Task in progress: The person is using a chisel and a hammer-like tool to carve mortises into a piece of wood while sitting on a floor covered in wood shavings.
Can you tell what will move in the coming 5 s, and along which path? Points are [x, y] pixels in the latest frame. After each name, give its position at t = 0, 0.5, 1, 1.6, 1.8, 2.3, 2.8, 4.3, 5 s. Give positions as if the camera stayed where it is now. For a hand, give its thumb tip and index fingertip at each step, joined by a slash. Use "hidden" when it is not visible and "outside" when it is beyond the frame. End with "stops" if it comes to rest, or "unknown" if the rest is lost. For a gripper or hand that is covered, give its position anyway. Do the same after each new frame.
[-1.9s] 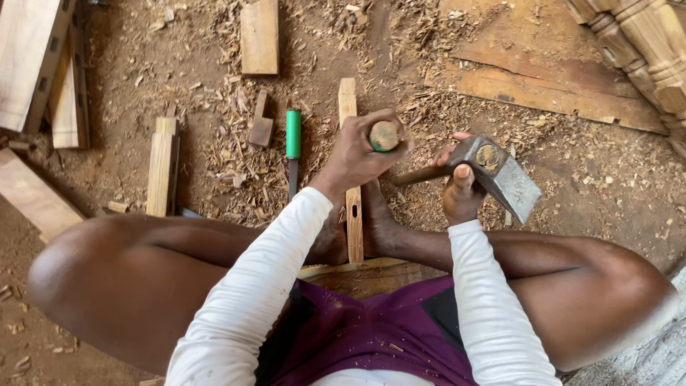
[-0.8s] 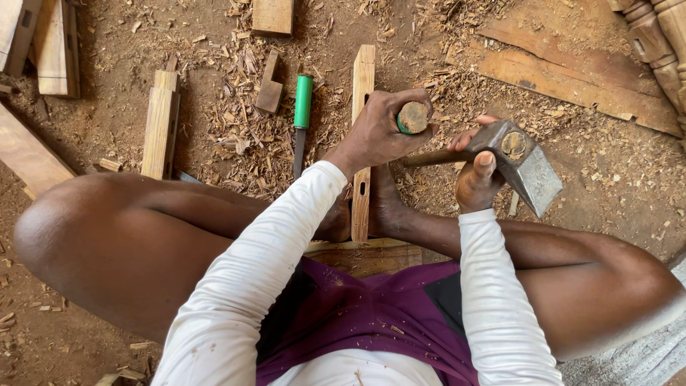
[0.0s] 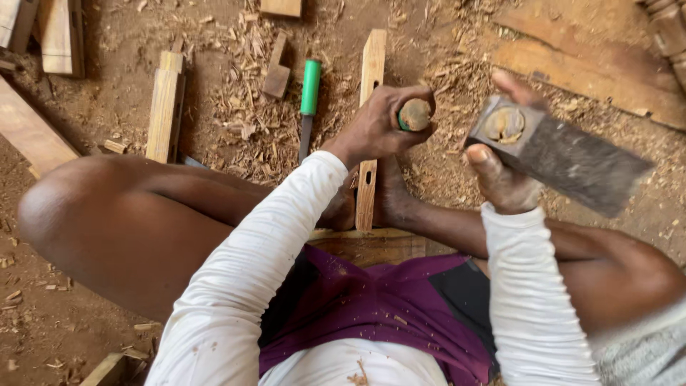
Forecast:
steel adze hammer with wooden handle: [541, 145] [513, 168] [501, 160] [510, 165] [507, 165] [504, 163] [513, 152] [518, 168] [515, 165]
dark green-handled chisel: [413, 117] [406, 122] [388, 86] [403, 96] [403, 94] [402, 92] [401, 94] [308, 97] [274, 132]
left hand: [433, 135]/[430, 119] [418, 143]/[429, 97] [418, 99]/[406, 94] [427, 109]/[424, 99] [426, 108]/[426, 89] [427, 106]/[421, 93] [427, 106]/[419, 95] [314, 104]/[308, 86] [321, 128]/[306, 111]
right hand: [479, 157]/[506, 94] [412, 173]/[423, 104] [455, 154]/[473, 111] [471, 159]/[484, 117] [466, 160]/[481, 117] [461, 159]/[478, 115] [459, 140]/[486, 84] [475, 155]/[485, 118] [470, 149]/[476, 128]

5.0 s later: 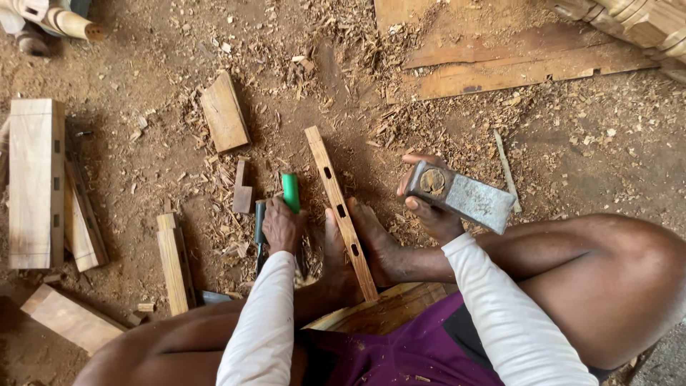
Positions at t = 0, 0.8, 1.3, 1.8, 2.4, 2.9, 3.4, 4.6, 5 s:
steel adze hammer with wooden handle: [452, 193] [450, 189] [449, 190] [446, 193] [431, 172] [393, 199] [443, 224] [402, 168] [356, 205]
bright green-handled chisel: [292, 200] [302, 186] [305, 195] [306, 197] [325, 196] [330, 204] [329, 212] [300, 207] [320, 231]
left hand: [300, 211]/[282, 204] [328, 181]/[319, 179] [337, 184]/[325, 189] [338, 187]/[326, 192] [353, 203]/[341, 195] [359, 224]/[355, 194] [348, 192]/[335, 192] [326, 191]/[306, 188] [298, 221]/[331, 205]
right hand: [403, 198]/[406, 173] [403, 200]/[405, 159] [401, 200]/[403, 160] [400, 203]/[403, 161] [365, 207]/[371, 136] [326, 250]/[313, 182] [394, 256]/[391, 160] [368, 185]/[372, 134] [325, 226]/[321, 168]

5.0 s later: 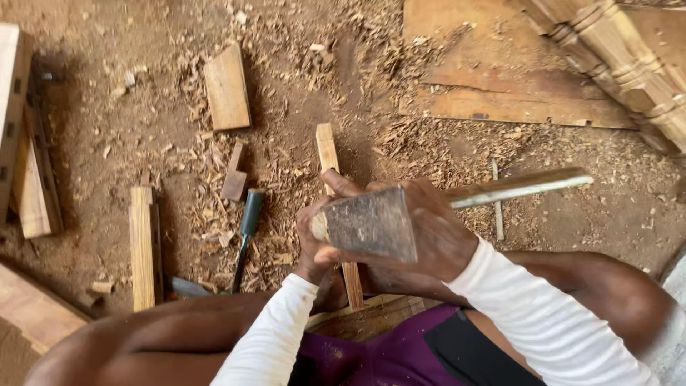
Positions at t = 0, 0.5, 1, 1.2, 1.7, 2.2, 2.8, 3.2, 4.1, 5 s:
steel adze hammer with wooden handle: [391, 220] [443, 230] [465, 219] [468, 207] [465, 218] [456, 231] [408, 156] [474, 189] [484, 194] [495, 214]
bright green-handled chisel: [320, 226] [326, 195] [327, 193] [333, 188] [371, 233] [349, 181] [334, 179] [340, 134] [326, 166] [377, 271]
left hand: [301, 213]/[336, 199] [357, 187]/[345, 183] [364, 185]/[327, 158] [368, 182]/[334, 152] [390, 211]/[383, 210] [379, 174]/[366, 171] [360, 161]/[358, 168] [361, 123]/[355, 130] [353, 163]/[349, 148] [399, 295]/[401, 279]
right hand: [351, 236]/[357, 170] [366, 244]/[378, 182] [413, 222]/[427, 166] [417, 217]/[429, 159] [413, 226]/[425, 164] [399, 239]/[415, 178] [346, 205]/[366, 168] [430, 191]/[432, 147] [451, 194]/[447, 149] [464, 214]/[462, 166]

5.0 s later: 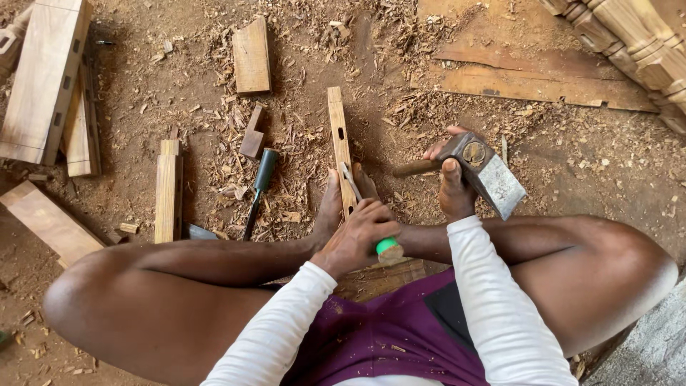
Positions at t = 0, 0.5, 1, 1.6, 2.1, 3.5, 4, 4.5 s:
steel adze hammer with wooden handle: [479, 168] [479, 166] [475, 166] [398, 167] [403, 152] [422, 149] [432, 146] [436, 143]
bright green-handled chisel: [374, 228] [374, 235] [366, 227] hidden hidden [348, 202] [338, 108] [335, 69]
left hand: [394, 253]/[395, 234] [378, 267]/[396, 247] [376, 258]/[391, 235] [366, 174]/[360, 135] [362, 169]/[361, 142] [369, 183]/[355, 164] [347, 75]/[347, 81] [332, 33]/[346, 55]
right hand: [448, 165]/[451, 130] [450, 162]/[452, 128] [444, 163]/[449, 128] [337, 188]/[350, 122] [325, 185]/[338, 120] [354, 166]/[363, 116] [387, 145]/[404, 106] [396, 145]/[412, 110]

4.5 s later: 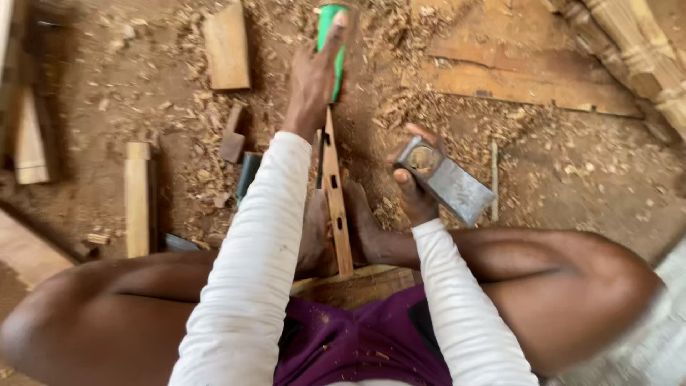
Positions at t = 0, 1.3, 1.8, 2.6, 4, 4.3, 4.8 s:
steel adze hammer with wooden handle: [439, 176] [469, 174] [476, 177] [492, 174] [476, 179] [457, 189] [420, 208]
dark green-handled chisel: [245, 182] [245, 182] [245, 182] [259, 165] [310, 183] [320, 185] [327, 186]
bright green-handled chisel: [329, 80] [277, 175] [303, 212] stops
left hand: [327, 43]/[341, 65] [299, 172]/[281, 165] [280, 175]/[272, 169] [285, 163]/[270, 160] [345, 175]/[330, 174] [354, 178]/[340, 178] [356, 182]/[352, 174]
right hand: [398, 178]/[413, 135] [420, 164]/[437, 133] [432, 164]/[449, 138] [450, 159]/[463, 135] [429, 168]/[445, 139] [403, 176]/[424, 146] [351, 202]/[355, 154]

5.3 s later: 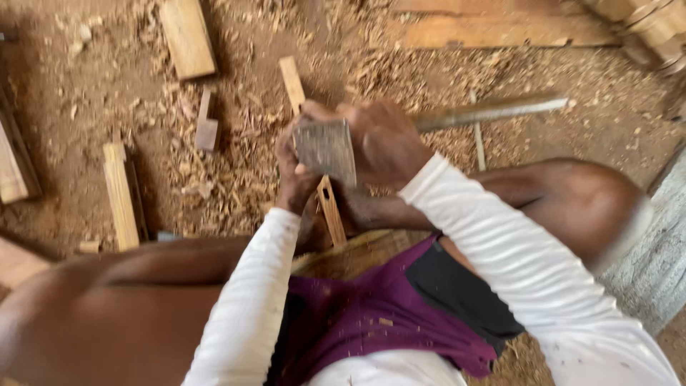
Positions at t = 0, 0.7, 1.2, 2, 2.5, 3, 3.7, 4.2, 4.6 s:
steel adze hammer with wooden handle: [343, 148] [432, 127] [449, 121] [455, 117] [458, 117] [456, 118] [454, 120] [435, 138] [365, 135]
dark green-handled chisel: [304, 144] [321, 149] [357, 119] [281, 144] [259, 183] stops
bright green-handled chisel: [285, 184] [285, 184] [285, 184] [285, 184] [284, 167] [265, 128] [288, 125] [302, 146] hidden
left hand: [324, 139]/[315, 125] [352, 147]/[343, 139] [353, 119]/[355, 97] [274, 156]/[258, 129] [288, 171]/[278, 157] [290, 109]/[278, 107] [325, 116]/[309, 117] [331, 136]/[314, 118] [337, 162]/[331, 134]
right hand: [329, 146]/[325, 119] [375, 137]/[386, 84] [405, 119]/[412, 80] [407, 109]/[419, 78] [412, 111]/[418, 80] [409, 109]/[416, 80] [406, 113]/[416, 83] [377, 138]/[392, 88] [316, 174]/[325, 110]

